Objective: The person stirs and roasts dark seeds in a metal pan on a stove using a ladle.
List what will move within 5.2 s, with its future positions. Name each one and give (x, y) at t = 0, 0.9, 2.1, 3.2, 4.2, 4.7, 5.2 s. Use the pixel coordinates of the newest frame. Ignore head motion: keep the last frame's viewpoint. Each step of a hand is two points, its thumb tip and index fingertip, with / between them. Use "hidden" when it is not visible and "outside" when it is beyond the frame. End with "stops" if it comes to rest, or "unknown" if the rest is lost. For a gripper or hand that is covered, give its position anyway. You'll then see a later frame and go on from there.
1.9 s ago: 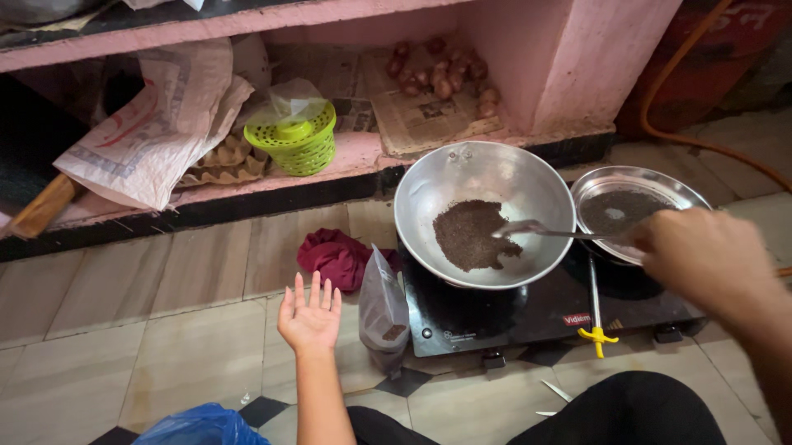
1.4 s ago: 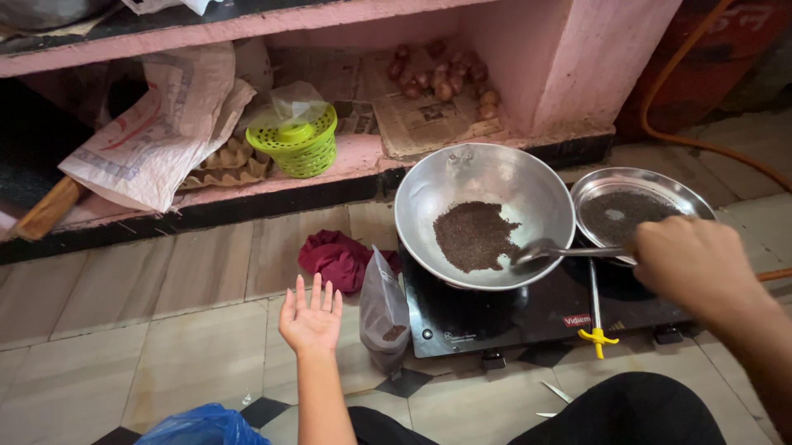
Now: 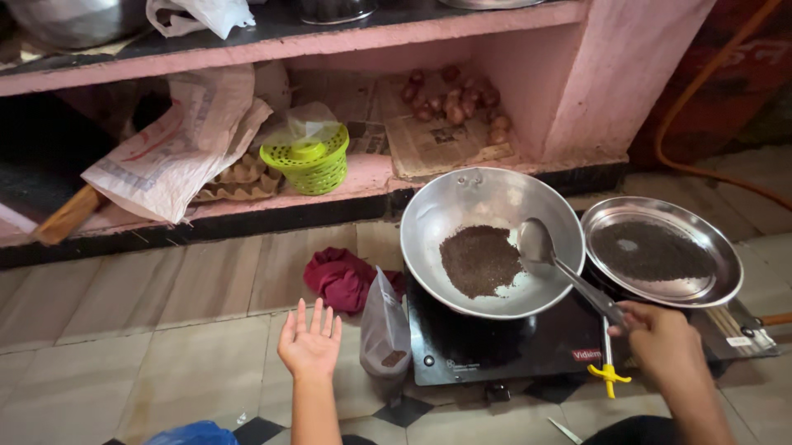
long steel ladle: (572, 277) (603, 245) (582, 263) (575, 268) (522, 300) (519, 293) (519, 293)
left hand: (289, 316)/(302, 299) (276, 270)/(281, 246) (317, 290)/(320, 275) (319, 290)/(322, 275) (314, 296)/(319, 280) stops
right hand: (630, 322)/(623, 307) (706, 302)/(713, 283) (642, 286)/(658, 278) (616, 290)/(627, 289) (582, 362)/(581, 335) outside/(788, 413) unknown

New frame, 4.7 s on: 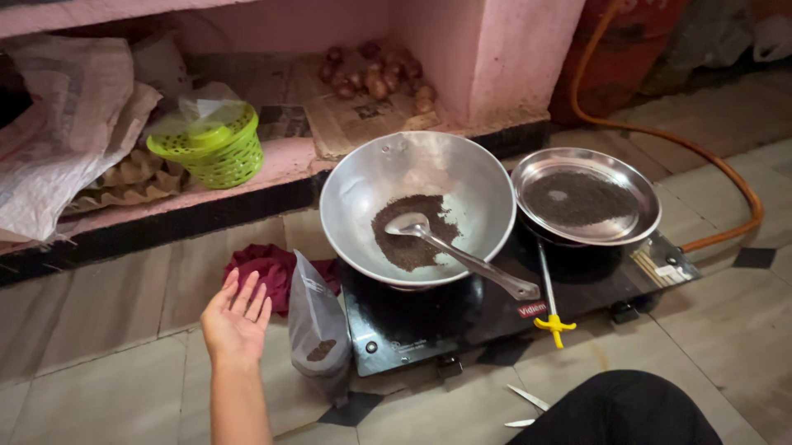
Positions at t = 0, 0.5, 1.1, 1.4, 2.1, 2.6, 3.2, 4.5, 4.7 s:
long steel ladle: (460, 256) (460, 256) (460, 256) (460, 256) (460, 256) (505, 205) (511, 210) (524, 221) (527, 234)

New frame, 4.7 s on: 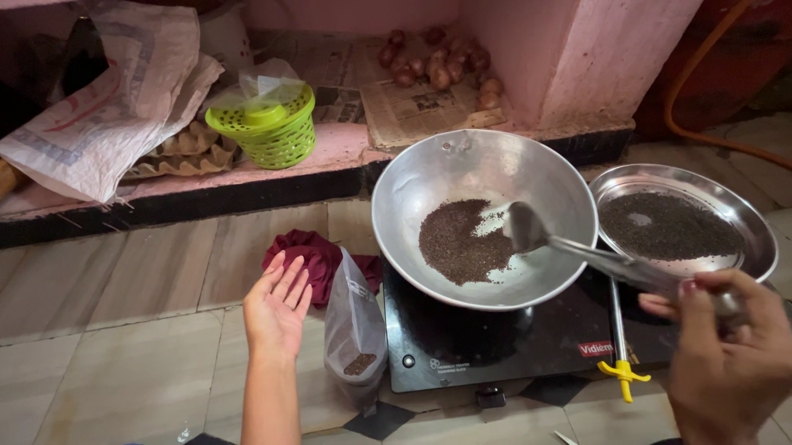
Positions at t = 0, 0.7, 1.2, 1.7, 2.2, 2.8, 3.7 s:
long steel ladle: (604, 260) (598, 279) (604, 260) (599, 253) (591, 255) (549, 269) (563, 250)
right hand: (695, 280)/(699, 270) (704, 292)/(706, 286) (696, 286)/(700, 282) (683, 280)/(690, 273) (669, 280)/(675, 274) (624, 300)/(626, 291) (610, 288)/(619, 276)

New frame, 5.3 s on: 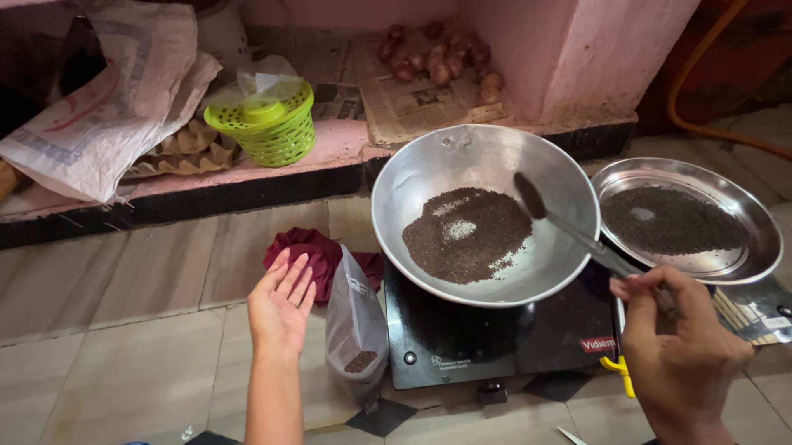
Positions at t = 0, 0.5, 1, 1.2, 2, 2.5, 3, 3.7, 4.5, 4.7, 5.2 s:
long steel ladle: (587, 242) (552, 272) (554, 290) (578, 282) (553, 270) (535, 268) (548, 263) (516, 275) (538, 283) (585, 261) (514, 274)
right hand: (634, 280)/(638, 278) (629, 294)/(633, 286) (648, 311)/(652, 299) (671, 315)/(676, 302) (627, 300)/(631, 291) (612, 306)/(613, 295) (618, 304)/(626, 297) (600, 318)/(603, 307) (632, 311)/(631, 303) (649, 296)/(650, 291) (596, 308)/(596, 299)

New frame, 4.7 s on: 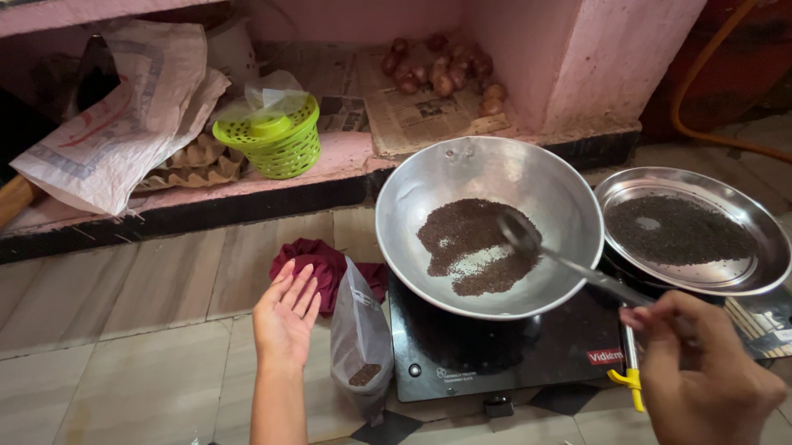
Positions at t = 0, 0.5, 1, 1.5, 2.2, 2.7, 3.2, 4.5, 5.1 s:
long steel ladle: (588, 273) (518, 286) (569, 258) (524, 282) (527, 305) (614, 268) (563, 297) (537, 264) (559, 247)
right hand: (652, 309)/(654, 303) (600, 320)/(600, 312) (613, 305)/(617, 296) (606, 317)/(609, 310) (630, 334)/(629, 330) (683, 323)/(690, 316) (640, 324)/(637, 316) (583, 304)/(588, 294) (598, 281)/(604, 274)

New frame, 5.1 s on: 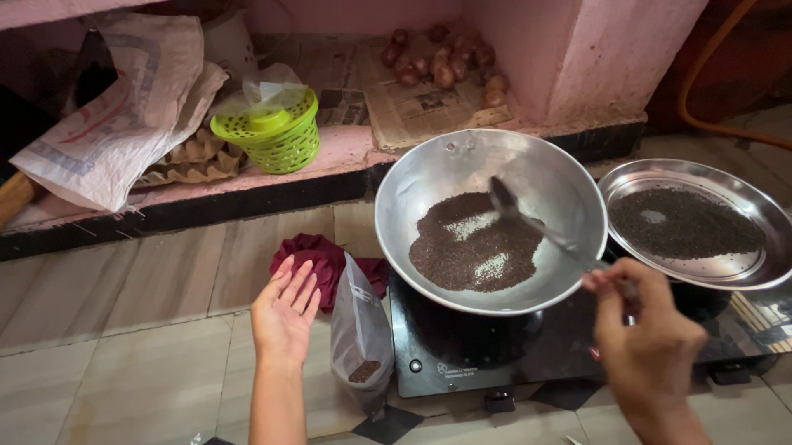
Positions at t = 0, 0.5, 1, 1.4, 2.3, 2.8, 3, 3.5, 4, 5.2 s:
long steel ladle: (562, 241) (503, 261) (600, 256) (579, 265) (530, 282) (604, 255) (550, 281) (600, 253) (514, 286) (580, 269)
right hand: (601, 276)/(608, 268) (580, 290)/(576, 282) (675, 289)/(681, 282) (651, 297)/(651, 292) (623, 309)/(630, 303) (662, 295)/(668, 296) (633, 308)/(632, 301) (660, 294)/(662, 293) (595, 322)/(602, 314) (639, 306)/(651, 302)

